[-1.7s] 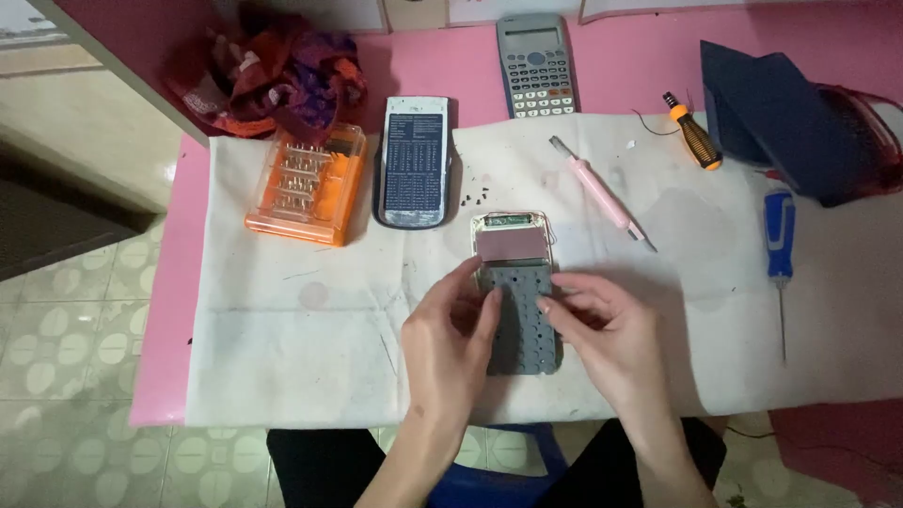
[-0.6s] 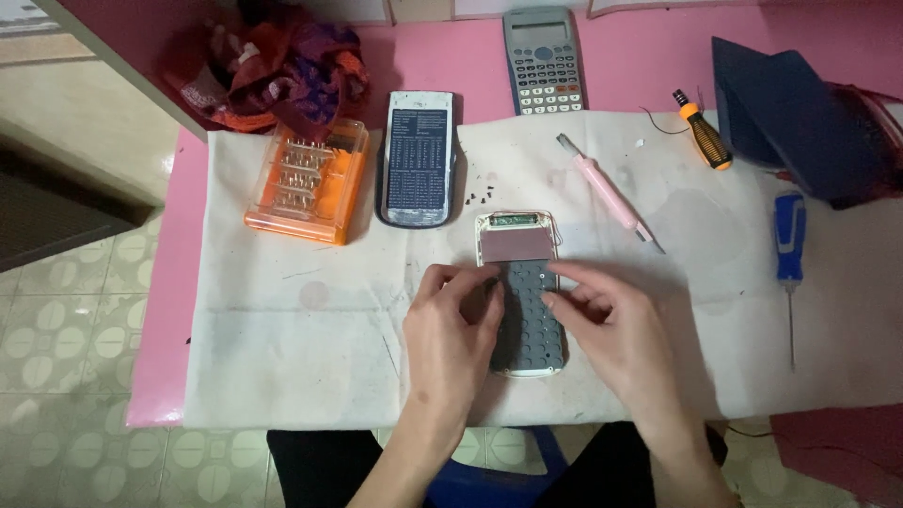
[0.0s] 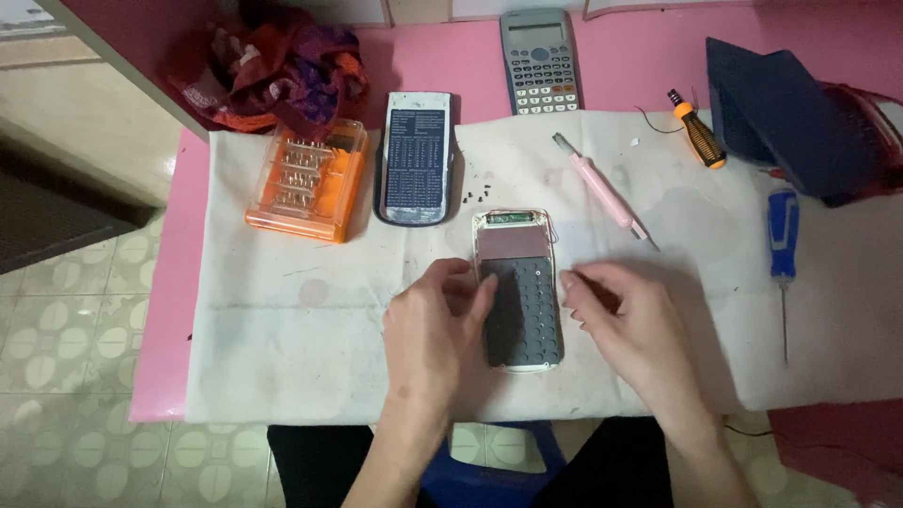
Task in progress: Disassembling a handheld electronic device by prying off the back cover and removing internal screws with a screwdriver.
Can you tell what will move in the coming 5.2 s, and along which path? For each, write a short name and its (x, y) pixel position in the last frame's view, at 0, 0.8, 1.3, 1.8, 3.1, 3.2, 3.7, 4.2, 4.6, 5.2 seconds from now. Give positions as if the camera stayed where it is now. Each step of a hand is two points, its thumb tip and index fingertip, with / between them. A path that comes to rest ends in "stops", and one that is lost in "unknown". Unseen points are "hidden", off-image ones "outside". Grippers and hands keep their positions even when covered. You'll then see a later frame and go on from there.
left hand: (490, 280)/(472, 270) (458, 263)/(477, 301) (462, 263)/(475, 301) (475, 263)/(472, 280) (481, 271)/(472, 263) (481, 271)/(472, 263) (486, 272)/(475, 262) (498, 285)/(476, 261) (493, 290)/(470, 263) (492, 298)/(471, 267)
right hand: (569, 281)/(566, 272) (571, 269)/(559, 269) (544, 266)/(549, 273) (546, 268)/(551, 278) (549, 267)/(550, 262) (548, 268)/(549, 263) (554, 259)/(556, 253) (546, 272)/(549, 250) (547, 277)/(553, 247) (548, 282)/(553, 252)

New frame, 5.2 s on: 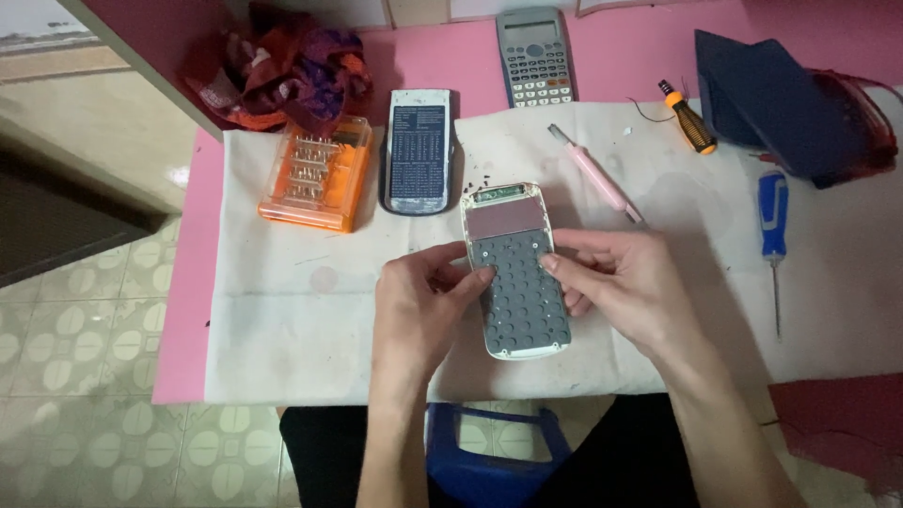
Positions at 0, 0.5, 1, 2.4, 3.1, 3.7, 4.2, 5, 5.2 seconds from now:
open white calculator body: (515, 271) (509, 262) (512, 261) (517, 261) (516, 252) (508, 251) (506, 249) (526, 282) (522, 291)
grey rubber keypad membrane: (521, 292) (515, 282) (518, 281) (523, 283) (520, 273) (512, 273) (509, 273) (529, 311) (528, 319)
left hand: (493, 278)/(472, 251) (487, 268)/(465, 251) (484, 270)/(468, 251) (511, 315)/(493, 254) (509, 315)/(473, 226) (500, 316)/(464, 223) (494, 314)/(464, 219) (516, 340)/(478, 252) (524, 324)/(482, 272)
right hand: (546, 263)/(551, 236) (535, 277)/(540, 228) (547, 281)/(551, 227) (552, 272)/(544, 219) (550, 271)/(550, 210) (545, 320)/(547, 209) (549, 310)/(549, 212) (549, 308)/(569, 256) (546, 311)/(557, 260)

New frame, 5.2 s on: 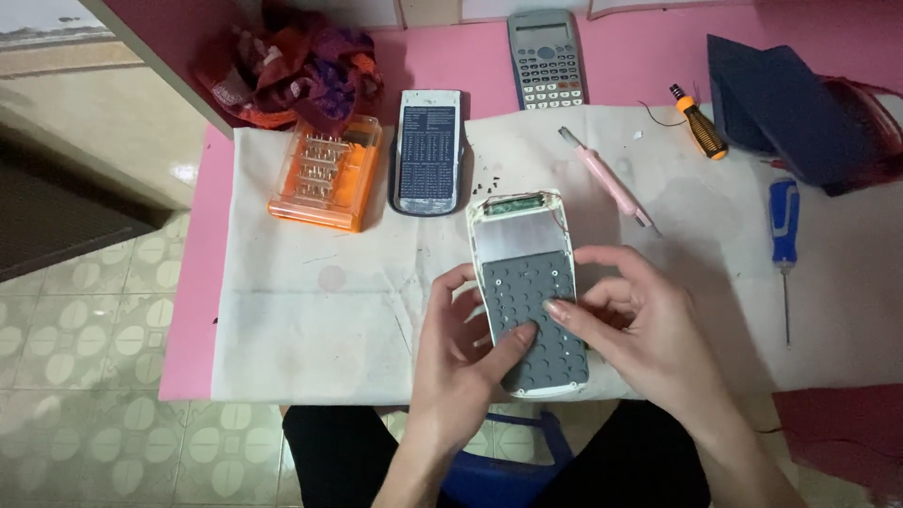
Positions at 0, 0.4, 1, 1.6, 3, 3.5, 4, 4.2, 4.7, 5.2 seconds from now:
open white calculator body: (529, 294) (520, 309) (514, 320) (504, 312) (520, 333) (525, 335) (523, 342) (516, 340) (509, 348) (497, 356)
grey rubber keypad membrane: (535, 322) (529, 337) (524, 347) (520, 349) hidden hidden (556, 317) (533, 367) (522, 378) (510, 385)
left hand: (531, 327)/(489, 274) (528, 320)/(486, 282) (462, 292)/(535, 279) (475, 299)/(559, 272) unknown
right hand: (553, 314)/(565, 263) (549, 323)/(554, 268) (541, 338)/(549, 262) (484, 472)/(497, 318) (495, 380)/(467, 308) (504, 382)/(475, 313) outside/(493, 302) (703, 389)/(600, 243) (556, 440)/(505, 389) (551, 468)/(493, 400)

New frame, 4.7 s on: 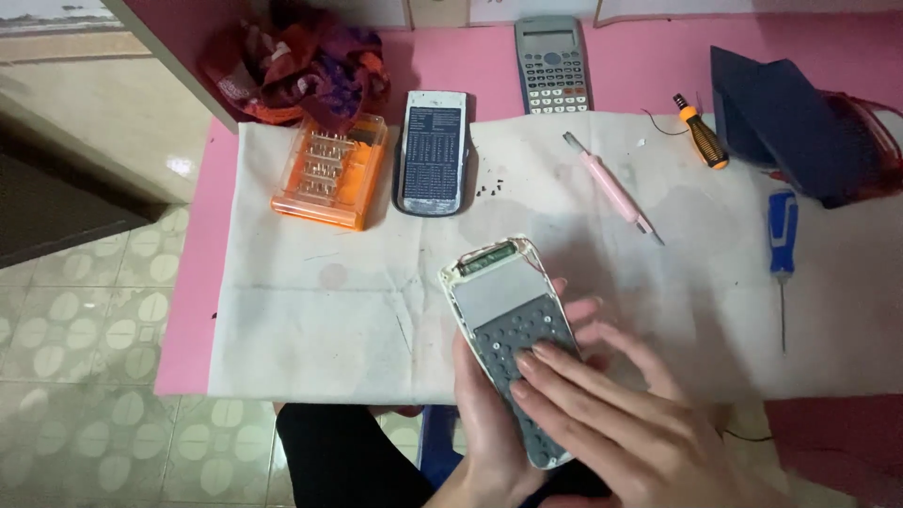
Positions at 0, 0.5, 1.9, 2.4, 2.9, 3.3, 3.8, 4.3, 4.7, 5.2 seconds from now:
grey rubber keypad membrane: (531, 378) (518, 385) (522, 383) (519, 381) (509, 365) (524, 360) (532, 360) (528, 364) (534, 359) (535, 358)
left hand: (474, 319)/(558, 286) (440, 342)/(544, 293) (506, 327)/(503, 326) (490, 318)/(482, 352) (491, 303)/(496, 289) (532, 341)/(513, 292) (542, 358)/(520, 309) (519, 341)/(517, 316) (482, 322)/(514, 307) (481, 320)/(516, 302)
right hand: (566, 440)/(515, 388) (561, 468)/(502, 399) (569, 415)/(574, 451) (566, 414)/(568, 445) (553, 399)/(561, 428) (574, 394)/(575, 420) (589, 384)/(587, 401) (584, 382)/(582, 398) (594, 379)/(580, 388) (593, 379)/(586, 395)

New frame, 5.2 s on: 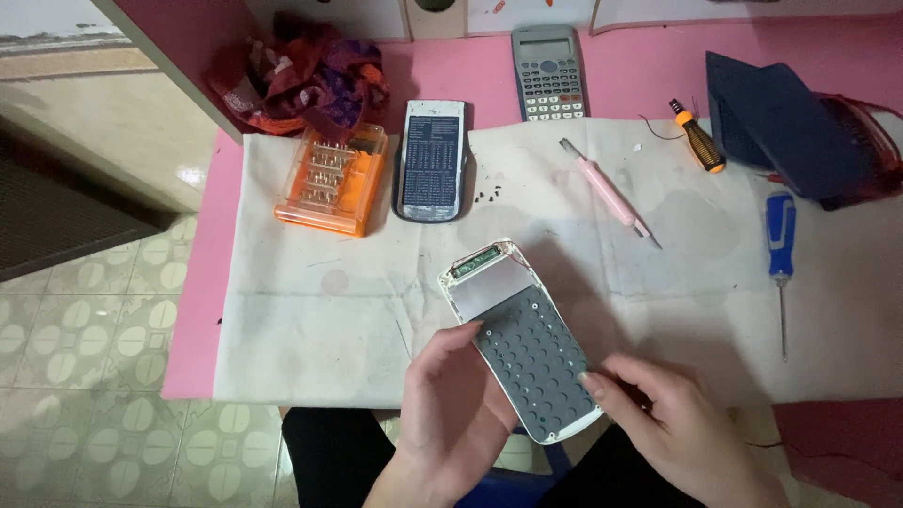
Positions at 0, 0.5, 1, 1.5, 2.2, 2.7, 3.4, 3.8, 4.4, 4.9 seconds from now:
open white calculator body: (521, 341) (518, 338) (516, 347) (517, 368) (507, 330) (526, 305) (539, 310) stops
grey rubber keypad membrane: (533, 363) (529, 362) (521, 371) (513, 396) (503, 351) (530, 325) (536, 331) stops
dark blue calculator back cover: (794, 131) (794, 131) (794, 131) (794, 131) (794, 131) (794, 131) (794, 131) (794, 131) outside (576, 345)
left hand: (479, 324)/(513, 307) (485, 323)/(514, 301) (492, 317)/(520, 318) (494, 327)/(523, 323) (484, 318)/(483, 284) (527, 326)/(496, 268) (496, 339)/(490, 290) (441, 330)/(444, 320) (456, 335)/(460, 325) (543, 417)/(514, 360)
right hand: (591, 384)/(585, 400) (586, 389)/(584, 406) (563, 395)/(542, 380) (587, 291)/(567, 272) (571, 267)/(560, 261) (565, 227)/(560, 226) (628, 250)/(621, 242) (837, 232)/(850, 172) outside (605, 431)/(610, 402)

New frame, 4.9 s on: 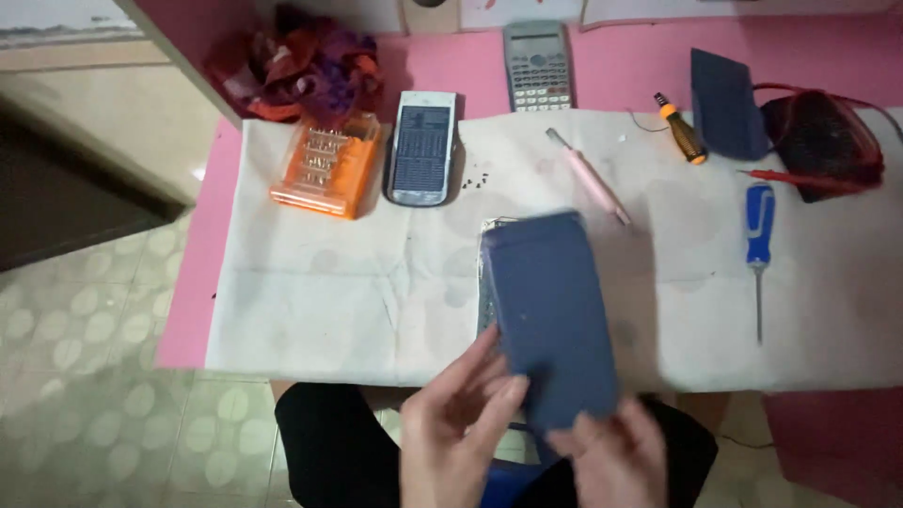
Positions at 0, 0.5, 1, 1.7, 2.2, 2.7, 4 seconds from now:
dark blue calculator back cover: (550, 325) (439, 403) (446, 396) (404, 345) (406, 344) (467, 306) (515, 288)
left hand: (516, 393)/(492, 340) (412, 454)/(405, 405) (417, 427)/(417, 386) (373, 376)/(374, 341) (374, 374)/(375, 340) (434, 330)/(440, 301) (484, 303)/(474, 265)
right hand: (583, 417)/(591, 390) outside/(484, 393) (483, 486)/(479, 385) (556, 273)/(563, 246) (564, 283)/(551, 254) (566, 281)/(559, 252) (576, 277)/(555, 253)

